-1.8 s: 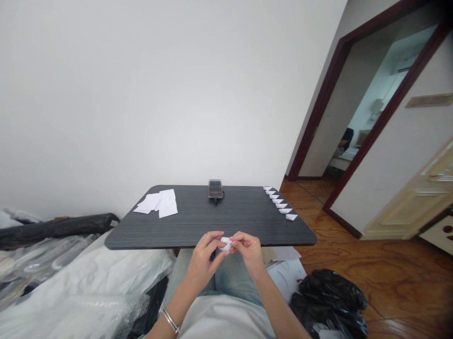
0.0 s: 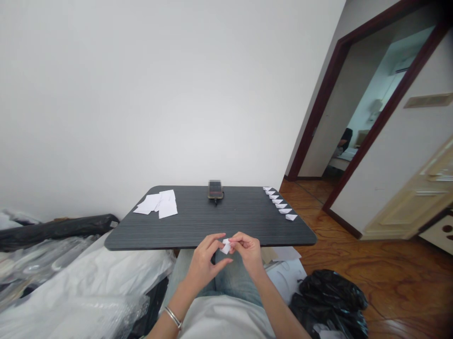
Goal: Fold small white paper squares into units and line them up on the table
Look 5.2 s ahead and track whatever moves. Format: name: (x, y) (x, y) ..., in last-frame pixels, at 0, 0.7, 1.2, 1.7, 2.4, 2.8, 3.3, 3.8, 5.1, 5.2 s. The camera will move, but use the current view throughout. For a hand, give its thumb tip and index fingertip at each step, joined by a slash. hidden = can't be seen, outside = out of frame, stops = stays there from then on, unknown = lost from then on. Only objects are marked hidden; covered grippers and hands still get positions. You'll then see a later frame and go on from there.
folded white paper unit: (226, 246) (220, 252) (221, 248) (224, 243) (236, 238) (289, 227) (299, 221) stops
left hand: (229, 257)/(226, 252) (222, 246)/(222, 256) (220, 242)/(222, 245) (219, 247)/(222, 251) (216, 241)/(217, 232) (205, 221)/(204, 220) stops
right hand: (230, 242)/(229, 243) (225, 249)/(220, 246) (227, 241)/(226, 247) (230, 237)/(230, 243) (249, 236)/(245, 242) (301, 227)/(297, 230) (313, 219)/(309, 222) (309, 219)/(305, 221) stops

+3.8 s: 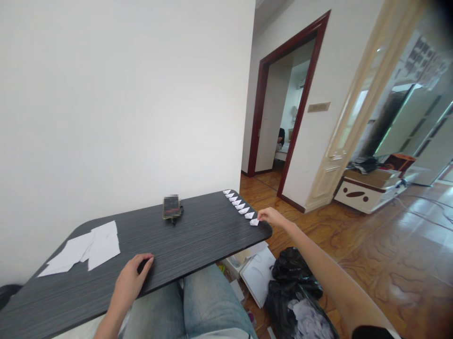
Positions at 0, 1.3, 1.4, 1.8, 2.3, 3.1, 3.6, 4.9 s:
white paper sheet: (104, 246) (104, 246) (104, 246) (104, 246) (104, 246) (106, 254) (179, 274) (183, 286)
left hand: (153, 259)/(154, 258) (152, 260)/(153, 259) (152, 260)/(152, 259) (151, 260)/(152, 260) (144, 266)/(148, 263) (109, 275)/(104, 262) (157, 301)/(164, 287) (151, 299)/(159, 296)
right hand: (261, 219)/(259, 222) (261, 220)/(259, 222) (261, 220)/(259, 222) (260, 208)/(257, 208) (182, 252)/(182, 236) (173, 262)/(175, 249) (181, 247)/(179, 243) (168, 286)/(166, 291)

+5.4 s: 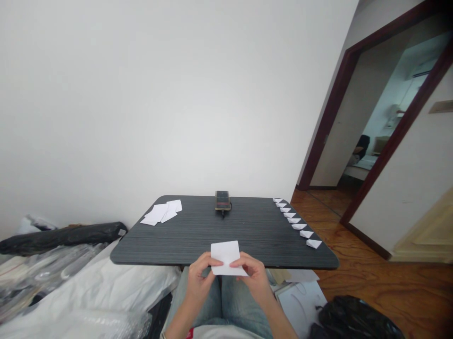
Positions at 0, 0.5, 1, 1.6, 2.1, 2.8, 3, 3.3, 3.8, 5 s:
left hand: (220, 265)/(222, 269) (222, 260)/(219, 265) (223, 259)/(218, 254) (222, 259)/(219, 255) (222, 258)/(218, 254) (229, 262)/(228, 267) (228, 261)/(226, 266) (231, 263)/(227, 272) (232, 266)/(228, 279) (225, 262)/(223, 271)
right hand: (233, 270)/(230, 271) (237, 257)/(235, 270) (234, 262)/(237, 276) (234, 260)/(238, 256) (234, 260)/(232, 265) (235, 258)/(236, 268) (234, 258)/(232, 268) (234, 259)/(232, 271) (234, 259)/(234, 274) (232, 262)/(233, 268)

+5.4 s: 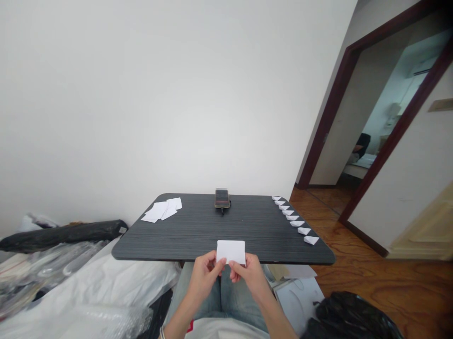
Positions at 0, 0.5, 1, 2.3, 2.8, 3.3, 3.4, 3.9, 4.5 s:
white paper sheet: (231, 251) (222, 244) (231, 250) (227, 256) (229, 262) (229, 265) (229, 266) (220, 252) (226, 256)
left hand: (227, 258)/(225, 268) (220, 252)/(217, 262) (229, 261)/(228, 267) (216, 249)/(218, 261) (224, 258)/(221, 269) (223, 259)/(221, 272) (224, 259)/(222, 272) (218, 255)/(217, 265) (220, 251)/(222, 267)
right hand: (227, 261)/(229, 270) (244, 250)/(244, 257) (232, 256)/(233, 265) (237, 252)/(239, 264) (240, 251)/(241, 263) (240, 250)/(241, 263) (240, 251)/(241, 264) (235, 251)/(233, 250) (232, 254)/(234, 263)

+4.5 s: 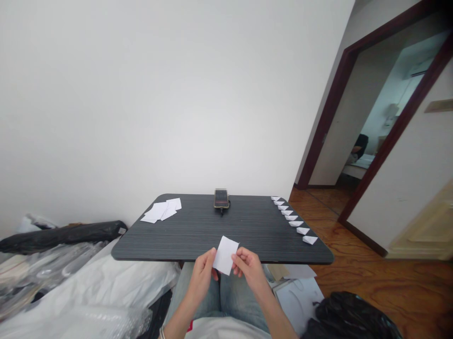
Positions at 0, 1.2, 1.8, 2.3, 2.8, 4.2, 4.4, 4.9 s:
white paper sheet: (226, 255) (226, 261) (226, 254) (226, 256) (225, 256) (225, 264) (226, 265) (230, 269)
left hand: (219, 250)/(221, 266) (221, 261)/(224, 262) (224, 256)/(218, 270) (226, 256)/(223, 251) (225, 255)/(221, 252) (225, 255)/(220, 261) (226, 255)/(223, 255) (228, 259)/(226, 262)

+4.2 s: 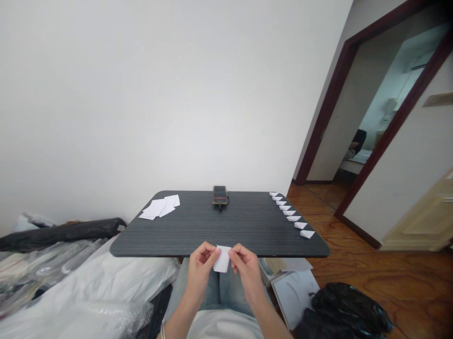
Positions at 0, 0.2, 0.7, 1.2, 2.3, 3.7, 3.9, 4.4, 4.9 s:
left hand: (222, 250)/(217, 256) (223, 250)/(220, 250) (225, 254)/(223, 257) (226, 256)/(219, 266) (218, 251)/(217, 261) (224, 252)/(222, 247) stops
right hand: (229, 250)/(231, 262) (230, 250)/(231, 262) (231, 249)/(231, 261) (230, 253)/(228, 261) (226, 258)/(227, 266) (229, 252)/(231, 264) (231, 250)/(231, 254) stops

